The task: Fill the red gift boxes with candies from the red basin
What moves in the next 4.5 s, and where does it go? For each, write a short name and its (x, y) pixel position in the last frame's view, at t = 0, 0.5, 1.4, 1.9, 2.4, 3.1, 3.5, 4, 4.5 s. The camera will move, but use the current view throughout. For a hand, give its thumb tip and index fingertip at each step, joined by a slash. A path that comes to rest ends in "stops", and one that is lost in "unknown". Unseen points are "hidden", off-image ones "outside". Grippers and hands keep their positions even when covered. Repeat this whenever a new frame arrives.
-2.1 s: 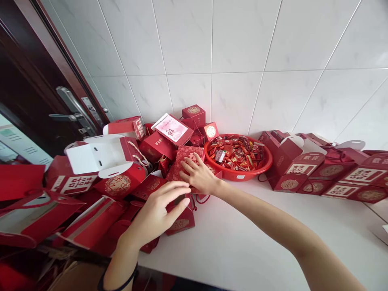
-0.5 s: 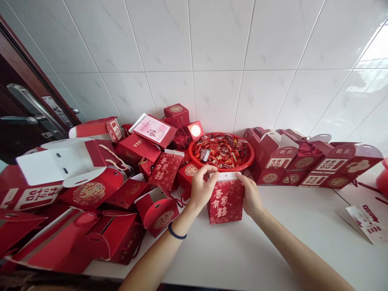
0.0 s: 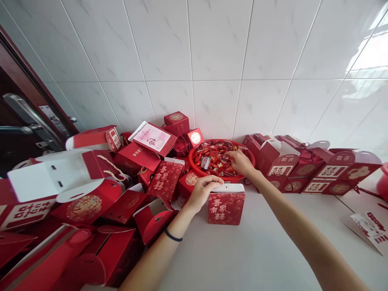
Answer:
large red snack packet with white label: hidden hidden hidden hidden (228, 162) (225, 156) (213, 154) (211, 152) (206, 151)
left hand: (219, 184)/(222, 187) (219, 169)/(220, 171) (210, 156)/(210, 156) (207, 158)/(210, 156) (207, 158)/(210, 156) (211, 157)/(213, 156) (204, 155)/(206, 154) (203, 154)/(205, 152) (198, 154)/(200, 152)
right hand: (233, 161)/(223, 157) (230, 160)/(224, 160) (229, 155)/(227, 151) (230, 169)/(230, 164) (230, 155)/(229, 151) (228, 147)/(230, 147) (225, 161)/(223, 158) (229, 165)/(227, 164) (222, 167)/(217, 166)

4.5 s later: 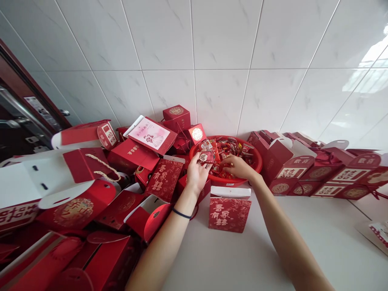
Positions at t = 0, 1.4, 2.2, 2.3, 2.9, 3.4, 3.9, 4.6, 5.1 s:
red floral gift box with white flap: (229, 211) (229, 211) (229, 211) (229, 211) (229, 211) (229, 211) (229, 211) (229, 210) (235, 198)
small red candy packet with white emblem: (206, 158) (206, 159) (212, 158) (211, 157) (206, 158) (219, 164) (218, 175) hidden hidden
large red snack packet with white label: (209, 149) (209, 149) (220, 147) (219, 145) (215, 146) (231, 153) (287, 163) (274, 208) (273, 201)
small red candy packet: hidden hidden (241, 150) (243, 162) (235, 183) (227, 195) (227, 195) hidden hidden
left hand: (200, 152)/(202, 150) (201, 153)/(204, 150) (211, 150)/(216, 149) (209, 148)/(215, 146) (205, 147)/(213, 146) (226, 161)/(234, 155) (225, 166)/(232, 170) (234, 188)/(238, 195) (228, 182)/(229, 190)
right hand: (225, 166)/(220, 165) (224, 163)/(217, 156) (239, 157)/(239, 138) (240, 170)/(238, 159) (224, 191)/(223, 186) (238, 167)/(235, 146) (284, 146)/(286, 157) (238, 187)/(254, 195) (241, 178)/(260, 186)

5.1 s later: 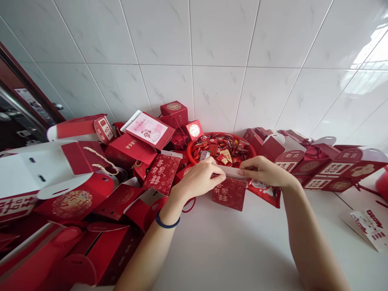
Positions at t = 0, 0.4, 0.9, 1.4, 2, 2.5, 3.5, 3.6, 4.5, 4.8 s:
red floral gift box with white flap: (230, 190) (231, 191) (231, 193) (232, 194) (232, 191) (229, 178) (226, 176) (221, 173) (257, 122) (257, 122)
large red snack packet with white label: (264, 191) (252, 163) (233, 168) (231, 175) hidden hidden hidden hidden hidden hidden
left hand: (224, 174)/(224, 183) (230, 175)/(227, 184) (232, 179)/(222, 186) (235, 187)/(237, 176) (231, 186)/(236, 179) (221, 163)/(224, 150) (218, 157)/(219, 149) (215, 152)/(213, 141) (222, 167)/(226, 168) (223, 169)/(227, 170)
right hand: (235, 171)/(253, 178) (263, 133)/(258, 153) (228, 155)/(229, 156) (235, 170)/(229, 169) (240, 166)/(236, 163) (241, 165)/(232, 149) (237, 156)/(233, 157) (238, 152)/(234, 154) (264, 109)/(264, 110) (264, 114)/(266, 112)

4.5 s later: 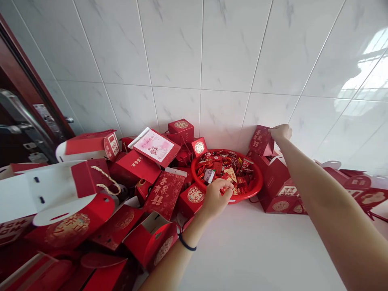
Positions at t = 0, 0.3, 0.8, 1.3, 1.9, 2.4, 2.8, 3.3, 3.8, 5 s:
red floral gift box with white flap: (166, 192) (166, 192) (166, 192) (166, 192) (166, 192) (167, 190) (201, 165) (237, 233) (232, 228) (231, 227)
left hand: (229, 189)/(234, 190) (230, 191)/(235, 193) (231, 192)/(236, 195) (231, 193)/(237, 196) outside/(290, 277) (247, 263)/(267, 250) (210, 211)/(211, 218) (232, 205)/(236, 209) (231, 212)/(230, 220) (222, 169)/(219, 168)

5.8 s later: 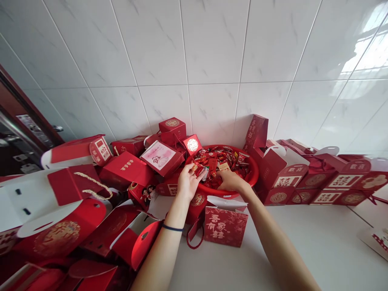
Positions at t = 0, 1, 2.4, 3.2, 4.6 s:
left hand: (193, 164)/(193, 164) (193, 165)/(193, 165) (208, 167)/(202, 163) (205, 165)/(199, 164) (206, 164)/(202, 163)

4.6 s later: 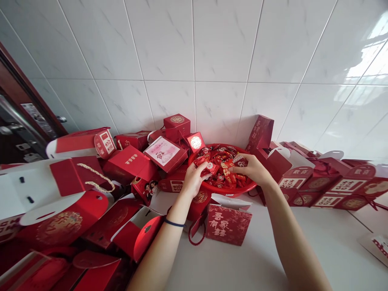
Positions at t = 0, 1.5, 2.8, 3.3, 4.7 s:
handful of red wrapped candies: (207, 166) (206, 203) (210, 172) (212, 182) hidden
dark red patterned candy packet: (241, 163) (250, 176) hidden hidden hidden
red wrapped candy: hidden hidden (237, 177) (243, 192) hidden
left hand: (210, 162)/(206, 161) (215, 209)/(214, 204) (219, 170)/(220, 176) (222, 185)/(218, 185) (223, 202)/(226, 195)
right hand: (228, 168)/(232, 165) (243, 169)/(247, 174) (230, 185)/(232, 185) (231, 193)/(233, 199) (236, 183)/(235, 188)

